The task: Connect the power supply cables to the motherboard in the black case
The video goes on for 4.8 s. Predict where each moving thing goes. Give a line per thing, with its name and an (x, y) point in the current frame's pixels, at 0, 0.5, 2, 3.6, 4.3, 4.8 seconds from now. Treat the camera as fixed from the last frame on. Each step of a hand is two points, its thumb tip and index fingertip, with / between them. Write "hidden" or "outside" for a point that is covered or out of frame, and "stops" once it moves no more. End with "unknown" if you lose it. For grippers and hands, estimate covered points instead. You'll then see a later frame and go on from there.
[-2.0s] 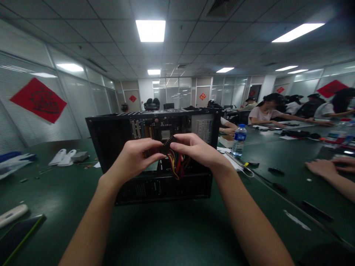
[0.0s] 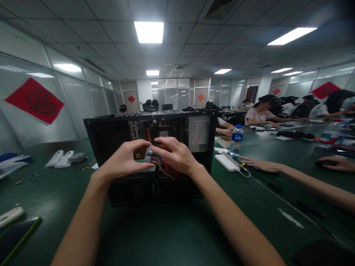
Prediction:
multicolored power cable bundle with black connector: (159, 160) (165, 168) (163, 163) stops
left hand: (154, 165)/(154, 149) (157, 164)/(158, 150) (157, 156)/(159, 150) (158, 159)/(160, 159) (159, 158)/(160, 158) (161, 159)/(160, 161)
right hand: (161, 155)/(150, 148) (161, 161)/(152, 158) (173, 158)/(171, 156) (171, 160)/(170, 157) (168, 161)/(166, 159) (165, 159)/(164, 156)

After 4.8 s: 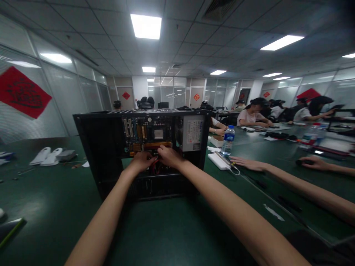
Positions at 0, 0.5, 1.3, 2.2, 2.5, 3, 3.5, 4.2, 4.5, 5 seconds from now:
right hand: (159, 158)/(158, 155) (160, 158)/(159, 156) (160, 158)/(158, 156) (160, 156)/(158, 156) (160, 156)/(158, 156) (160, 155)/(158, 155) (162, 157)/(160, 153) (164, 156)/(161, 154) stops

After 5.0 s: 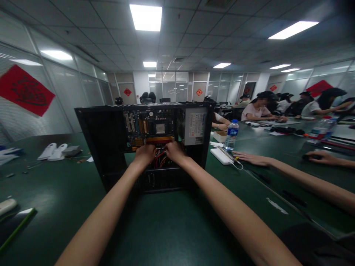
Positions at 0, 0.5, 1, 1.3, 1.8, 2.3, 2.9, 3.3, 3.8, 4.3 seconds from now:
right hand: (167, 150)/(165, 151) (167, 150)/(166, 151) (167, 150)/(166, 151) (167, 149)/(166, 150) (167, 145)/(164, 146) (160, 152)/(158, 152) (160, 154)/(157, 154) (159, 153)/(157, 153) (160, 157)/(157, 156) (160, 156)/(157, 156)

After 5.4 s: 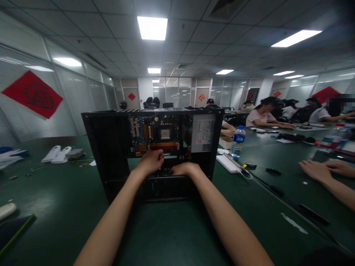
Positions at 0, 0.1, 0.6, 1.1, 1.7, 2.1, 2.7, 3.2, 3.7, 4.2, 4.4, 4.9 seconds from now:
multicolored power cable bundle with black connector: (163, 167) (163, 168) (161, 164) (161, 166) (162, 165) (161, 161) (163, 156) (165, 154) (164, 156) (165, 159) (170, 163) (169, 161)
left hand: (162, 159)/(161, 161) (162, 159)/(161, 161) (161, 158)/(161, 158) (162, 158)/(161, 159) (163, 161)/(162, 160) (160, 150)/(160, 151) (159, 152)/(162, 148) (160, 149)/(161, 141) (159, 147)/(160, 141) (161, 148)/(163, 142) (162, 151)/(167, 143) (163, 149)/(167, 143)
right hand: (170, 179)/(170, 180) (169, 177)/(171, 175) (162, 174)/(163, 177) (163, 178)/(161, 177) (164, 177)/(160, 173) (162, 159)/(160, 157) (164, 137)/(162, 135) (165, 138)/(163, 138) (162, 143)/(161, 138) (161, 146)/(159, 138) (161, 148)/(159, 138) (164, 145)/(162, 137)

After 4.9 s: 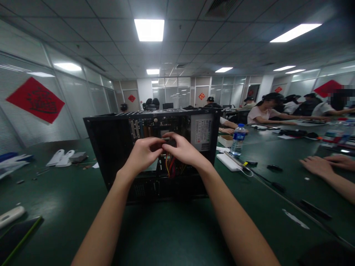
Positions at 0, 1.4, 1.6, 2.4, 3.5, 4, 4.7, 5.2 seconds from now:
multicolored power cable bundle with black connector: (170, 162) (168, 150) (165, 151) (160, 159) (163, 163) stops
left hand: (163, 150)/(167, 144) (159, 144)/(163, 137) (157, 143)/(161, 136) (158, 151)/(161, 148) (159, 159)/(161, 157) stops
right hand: (164, 146)/(161, 138) (175, 129)/(167, 124) (173, 139)/(162, 132) (169, 151)/(164, 148) (171, 158)/(170, 158) (171, 158)/(169, 159) (170, 157)/(167, 158) (170, 155)/(168, 155)

